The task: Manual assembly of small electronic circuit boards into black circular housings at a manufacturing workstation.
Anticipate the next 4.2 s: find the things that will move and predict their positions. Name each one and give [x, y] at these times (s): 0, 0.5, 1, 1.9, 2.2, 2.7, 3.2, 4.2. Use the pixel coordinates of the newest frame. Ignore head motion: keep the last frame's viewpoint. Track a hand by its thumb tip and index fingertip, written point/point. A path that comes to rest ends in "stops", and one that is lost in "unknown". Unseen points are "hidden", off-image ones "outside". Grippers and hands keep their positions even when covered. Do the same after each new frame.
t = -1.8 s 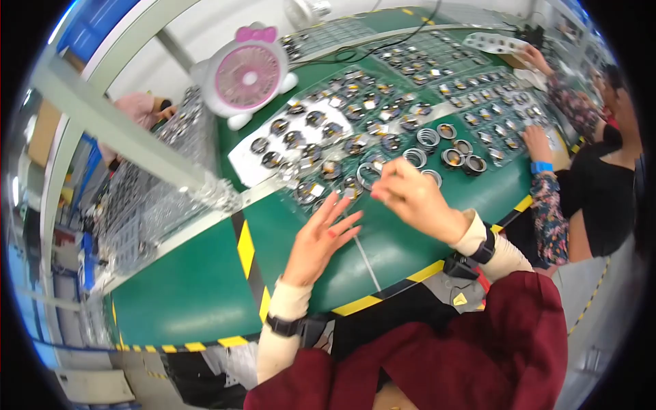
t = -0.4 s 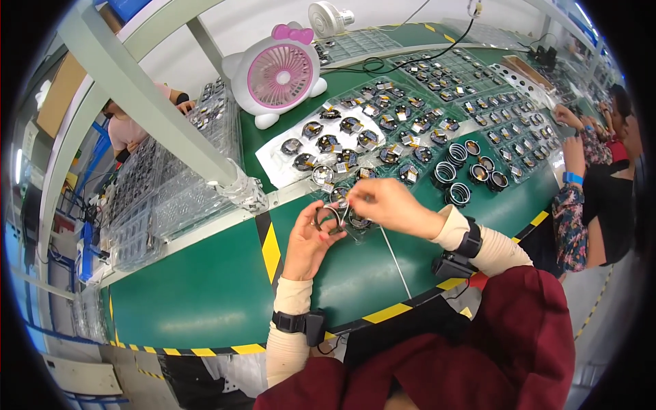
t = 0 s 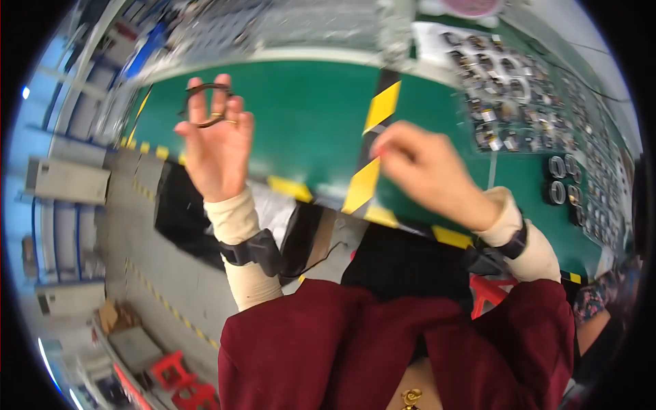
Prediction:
black circular housing ring: [208, 105] [181, 250] [443, 132] [469, 132] [467, 139] [462, 140] [463, 139] hidden
round circuit board module with battery: [535, 142] [535, 142] [523, 143] [468, 131] [462, 140] [456, 152] [451, 128] [451, 127]
metal tweezers: hidden [238, 249] [546, 130] [528, 137] [518, 143] [507, 146] hidden hidden
left hand: [177, 131]/[202, 84] [170, 267]/[172, 232] [432, 132]/[443, 106] [476, 112]/[484, 112] [481, 123]/[486, 126] [478, 145]/[476, 139] [471, 115]/[477, 116] [471, 116]/[476, 115]
right hand: [388, 158]/[383, 154] [247, 249]/[253, 244] [538, 141]/[537, 142] [510, 125]/[504, 124] [498, 132]/[498, 130] [491, 140]/[491, 133] [500, 131]/[496, 128] [492, 140]/[495, 130]

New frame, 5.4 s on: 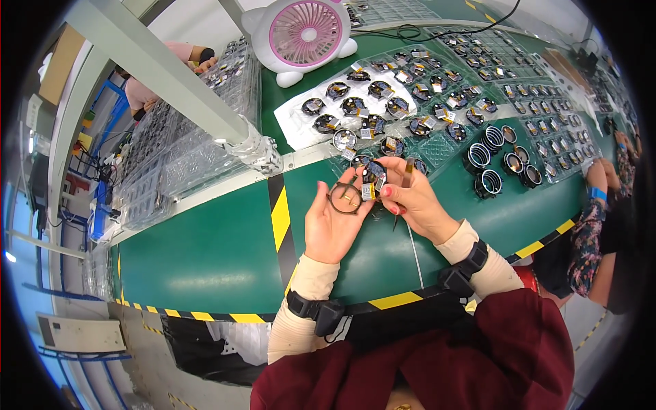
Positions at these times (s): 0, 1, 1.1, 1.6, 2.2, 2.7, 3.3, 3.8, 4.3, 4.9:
black circular housing ring: [345, 198] [342, 201] [344, 198] [359, 193] [362, 195] [363, 195] [364, 199] [365, 199] [361, 199] [364, 195]
round circuit board module with battery: [374, 177] [375, 180] [378, 175] [370, 184] [363, 194] [364, 195] [365, 199] [366, 199] [362, 198] [364, 194]
metal tweezers: [405, 184] [407, 186] [410, 183] [403, 200] [394, 221] [393, 228] [392, 239] [393, 241] [387, 239] hidden
left hand: [320, 178]/[348, 170] [316, 181]/[345, 171] [318, 181]/[347, 171] [349, 193]/[363, 172] [353, 205]/[358, 169] [353, 213]/[353, 171] [353, 219]/[349, 175] [356, 223]/[353, 178] [359, 218]/[352, 181] [367, 206]/[364, 187]
right hand: [384, 188]/[374, 163] [385, 190]/[377, 167] [388, 186]/[382, 165] [374, 203]/[374, 177] [367, 214]/[370, 194] [368, 215]/[374, 197] [369, 221]/[372, 203] [369, 222]/[374, 202] [372, 216]/[373, 201] [376, 201]/[376, 187]

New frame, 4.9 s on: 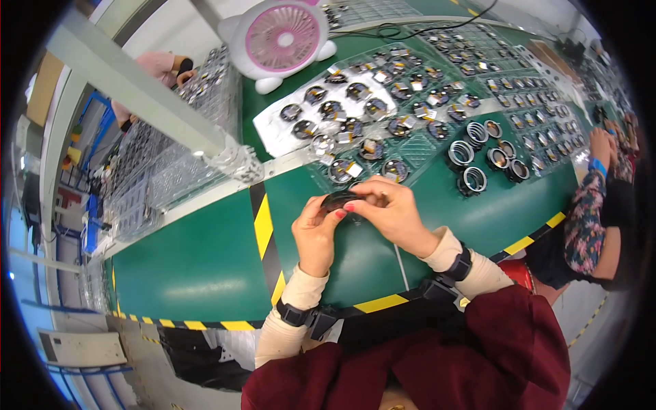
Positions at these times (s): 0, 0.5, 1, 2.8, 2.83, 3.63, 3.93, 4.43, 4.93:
black circular housing ring: [341, 201] [424, 152] [418, 158] stops
round circuit board module with battery: [341, 200] [424, 152] [418, 158] stops
black circular housing ring: [475, 179] [475, 179] [467, 176] [351, 199] [350, 204] [325, 170] [349, 167] [352, 177] [360, 191]
left hand: [345, 211]/[341, 194] [325, 200]/[331, 187] [329, 200]/[327, 179] [359, 223]/[361, 184] [357, 223]/[358, 183] [324, 184]/[327, 156] [334, 184]/[343, 157] [344, 192]/[356, 164] [352, 206]/[363, 178]
right hand: [352, 207]/[352, 193] [420, 157]/[426, 149] [469, 191]/[472, 180] [363, 215]/[361, 212] [360, 215]/[358, 212] [311, 171]/[306, 168] [199, 340]/[196, 333] [226, 353]/[227, 348] [252, 336]/[240, 331]

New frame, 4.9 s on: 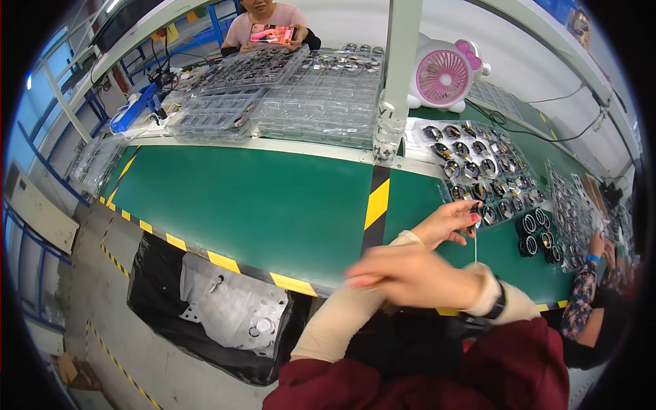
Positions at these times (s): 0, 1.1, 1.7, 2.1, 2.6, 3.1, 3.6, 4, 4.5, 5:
black circular housing ring: [476, 212] [451, 208] [454, 207] [451, 205] [449, 208] [442, 210] hidden hidden hidden hidden
round circuit board module with battery: [511, 185] [511, 185] [511, 185] [504, 185] [503, 186] [520, 167] [469, 214] stops
metal tweezers: hidden hidden [525, 184] [505, 174] [509, 177] [505, 186] [500, 198] [493, 211] stops
left hand: [475, 217]/[479, 205] [444, 189]/[460, 197] [446, 189]/[463, 199] [441, 185]/[459, 197] [444, 189]/[456, 198] [445, 195]/[452, 194] [461, 203]/[466, 206] [466, 212]/[468, 208] stops
right hand: [366, 285]/[354, 275] [524, 252]/[530, 243] [524, 191]/[525, 190] [504, 184]/[510, 181] [503, 186]/[508, 183] [519, 167]/[518, 169] [475, 213]/[476, 210] stops

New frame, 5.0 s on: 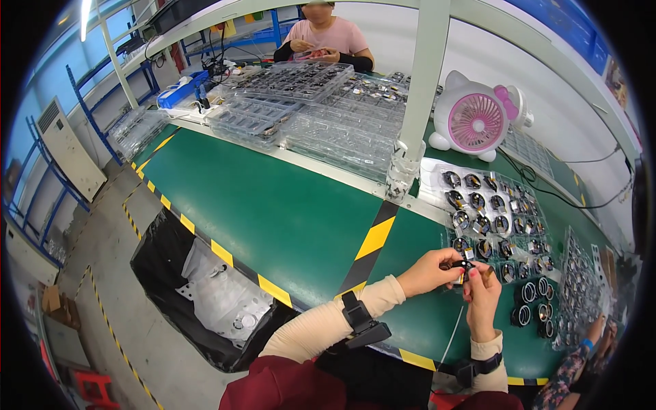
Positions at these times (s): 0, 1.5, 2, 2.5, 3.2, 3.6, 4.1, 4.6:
round circuit board module with battery: [462, 268] [455, 261] [453, 258] [454, 267] [450, 268] stops
metal tweezers: [488, 273] hidden [450, 297] [472, 279] [480, 276] stops
left hand: [462, 270]/[462, 269] [447, 260]/[444, 263] [445, 256]/[443, 261] [450, 267]/[449, 267] stops
right hand: [469, 271]/[472, 266] [460, 274]/[464, 267] [459, 277]/[463, 265] [462, 269]/[462, 258] [467, 270]/[463, 265] [466, 273]/[471, 273] [465, 271]/[460, 275] [463, 275]/[466, 277]

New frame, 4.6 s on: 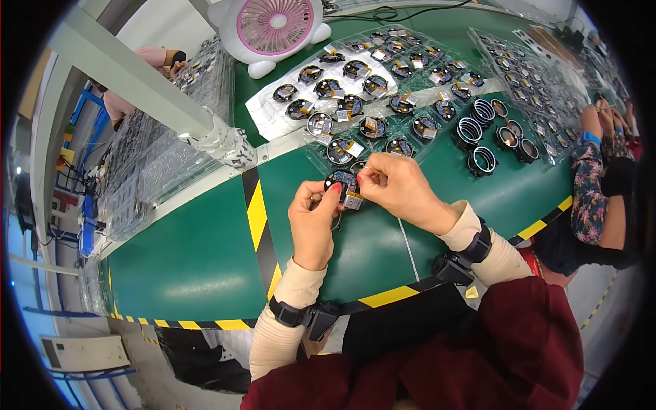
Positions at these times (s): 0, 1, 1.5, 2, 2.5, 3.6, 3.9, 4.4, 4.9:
round circuit board module with battery: [342, 186] [346, 189] [340, 186] [343, 187] [344, 187] [343, 186] [340, 186] [332, 183] [327, 178]
left hand: [336, 187]/[332, 188] [338, 189]/[333, 188] [332, 187]/[328, 186] [335, 187]/[329, 187] [339, 190]/[332, 189] [337, 188]/[332, 189] [333, 186]/[328, 187] [324, 183]/[320, 184] [317, 179]/[315, 178]
right hand: [363, 180]/[370, 177] [358, 172]/[355, 181] [359, 178]/[350, 180] [357, 175]/[358, 186] [358, 175]/[362, 186] [361, 180]/[367, 180] [361, 178]/[365, 181] [360, 179]/[365, 184] [350, 169]/[339, 173]

